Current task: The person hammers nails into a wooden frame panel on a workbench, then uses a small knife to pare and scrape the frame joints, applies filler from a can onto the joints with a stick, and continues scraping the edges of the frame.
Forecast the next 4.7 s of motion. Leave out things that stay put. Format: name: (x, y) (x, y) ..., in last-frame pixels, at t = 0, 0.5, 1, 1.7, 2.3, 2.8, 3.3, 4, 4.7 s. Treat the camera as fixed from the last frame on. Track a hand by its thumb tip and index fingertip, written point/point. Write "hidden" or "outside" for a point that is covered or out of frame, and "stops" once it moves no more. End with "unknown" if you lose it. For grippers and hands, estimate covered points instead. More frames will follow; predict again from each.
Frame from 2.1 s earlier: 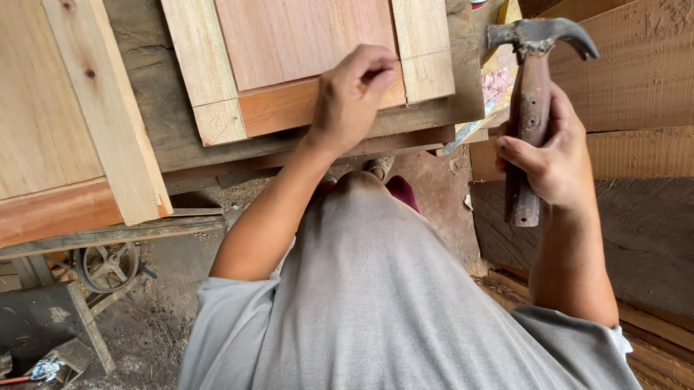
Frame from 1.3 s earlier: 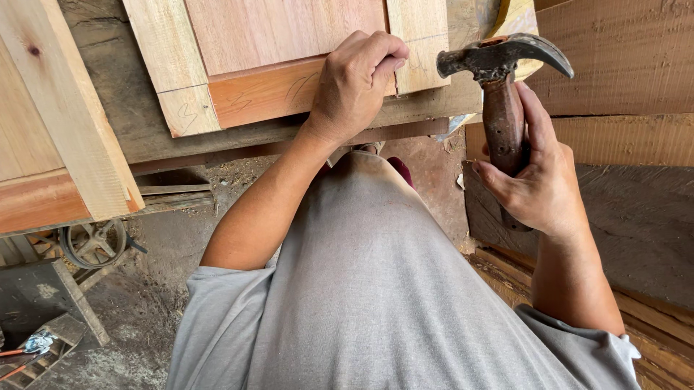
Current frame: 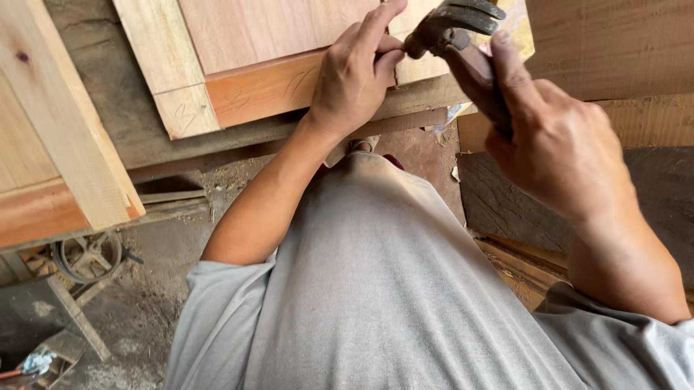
claw hammer with brown handle: (473, 67) (510, 47) (508, 58) (541, 104) (504, 133) (513, 146) (517, 149) (505, 126) (496, 117)
wooden frame panel with pinkish center: (287, 49) (287, 49) (340, 24) (336, 32) (318, 34) stops
left hand: (401, 47)/outside outside outside (401, 136)/(424, 13) (409, 129)/(448, 27) (414, 133)/(445, 40) (420, 132)/(447, 37) (424, 134)/(450, 34) (435, 130)/(459, 21)
right hand: (503, 131)/(511, 36) (477, 88)/(503, 26) (485, 92)/(502, 27) (513, 135)/(531, 86) (483, 164)/(501, 110) (493, 181)/(517, 123) (494, 180)/(527, 121) (510, 176)/(560, 108) (496, 162)/(551, 80)

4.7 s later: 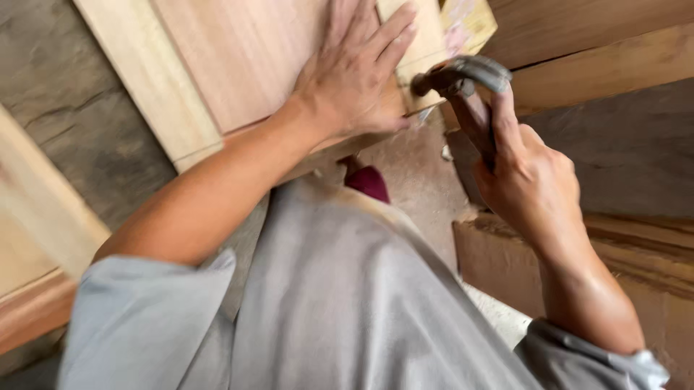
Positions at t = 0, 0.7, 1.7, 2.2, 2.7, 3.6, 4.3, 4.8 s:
claw hammer with brown handle: (471, 108) (508, 14) outside outside (477, 50) (468, 99) (528, 86) (490, 81)
left hand: (414, 131)/(411, 18) (415, 131)/(367, 8) (440, 96)/(328, 38) (431, 90)/(326, 36) (352, 141)/(385, 12) unknown
right hand: (481, 151)/(518, 63) (544, 57)/outside outside outside (509, 72)/(487, 11) (490, 131)/(487, 68) (531, 130)/(545, 62) (484, 121)/(483, 51)

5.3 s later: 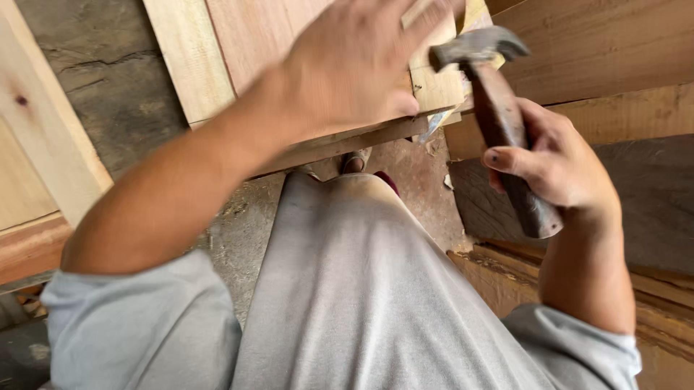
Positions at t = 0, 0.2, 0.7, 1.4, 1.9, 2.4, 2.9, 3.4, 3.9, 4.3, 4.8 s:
claw hammer with brown handle: (499, 117) (472, 140) (468, 47) (221, 128) (155, 263) outside outside outside outside outside outside
left hand: (418, 107)/(483, 15) (403, 91)/(404, 71) (408, 80)/(420, 44) (311, 148)/(292, 124) (219, 279)/(155, 249) outside outside outside outside outside outside
right hand: (487, 156)/(480, 125) (477, 114)/(455, 97) (552, 11)/(537, 25) (371, 105)/(353, 76) (249, 238)/(232, 234) outside outside outside outside outside outside

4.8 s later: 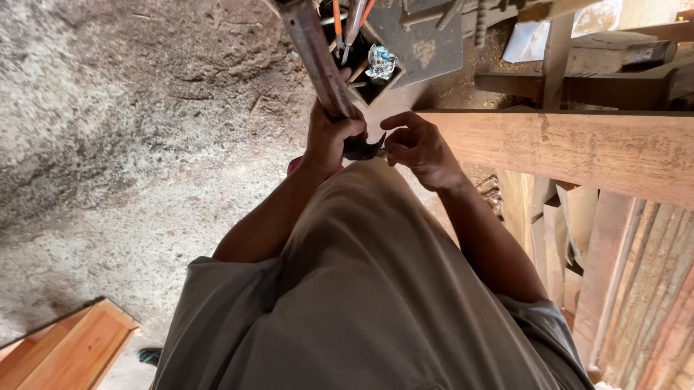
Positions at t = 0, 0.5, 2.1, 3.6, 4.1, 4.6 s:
claw hammer with brown handle: (331, 89) (387, 112) (400, 186) (420, 163) (425, 178) (412, 161)
left hand: (360, 121)/(349, 71) (422, 122)/(410, 100) (388, 196)/(391, 178) unknown
right hand: (362, 133)/(356, 103) (447, 169)/(453, 137) (405, 193)/(387, 153) (431, 188)/(399, 178) (444, 216)/(411, 210) (424, 194)/(385, 171)

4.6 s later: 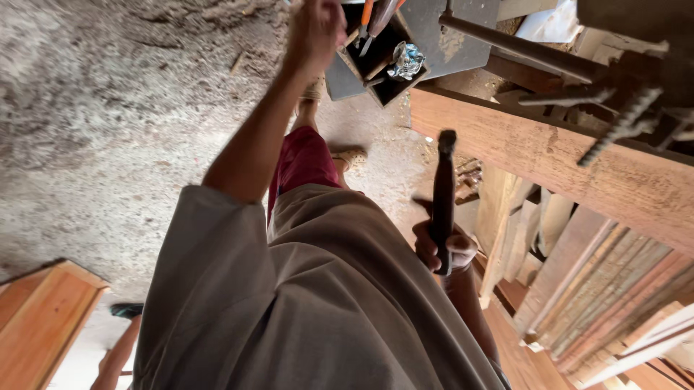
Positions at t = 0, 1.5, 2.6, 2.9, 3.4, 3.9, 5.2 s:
claw hammer with brown handle: (444, 195) (465, 363) outside outside outside outside (545, 387)
small metal nail: hidden (527, 389) hidden hidden hidden hidden (583, 387)
left hand: outside (517, 385)/outside (575, 380)/(577, 381) (580, 376)/(580, 376) (576, 375)/(578, 377) (573, 375)/(590, 384) (559, 362)/(576, 359)
right hand: (455, 238)/(411, 199) outside/(454, 350) (477, 384)/(478, 385) outside outside outside (539, 389)/(545, 380)

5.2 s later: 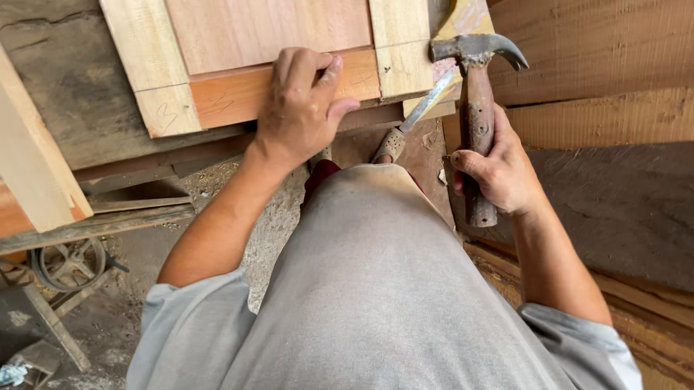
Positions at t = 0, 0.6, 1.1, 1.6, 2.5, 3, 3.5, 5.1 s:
claw hammer with brown handle: (478, 114) (489, 95) (503, 69) (471, 59) (461, 75) (474, 47) (221, 174) outside
left hand: (356, 108)/(334, 62) (438, 92)/(342, 50) (441, 77)/(343, 49) (441, 75)/(340, 43) (431, 76)/(335, 47) (439, 72)/(344, 37) (242, 132)/(255, 131) outside/(139, 3)
right hand: (455, 158)/(469, 100) (476, 142)/(503, 66) (515, 123)/(533, 37) (504, 99)/outside (475, 100)/(501, 22) (485, 98)/(507, 20) (341, 173)/(322, 122) (388, 34)/(394, 15)

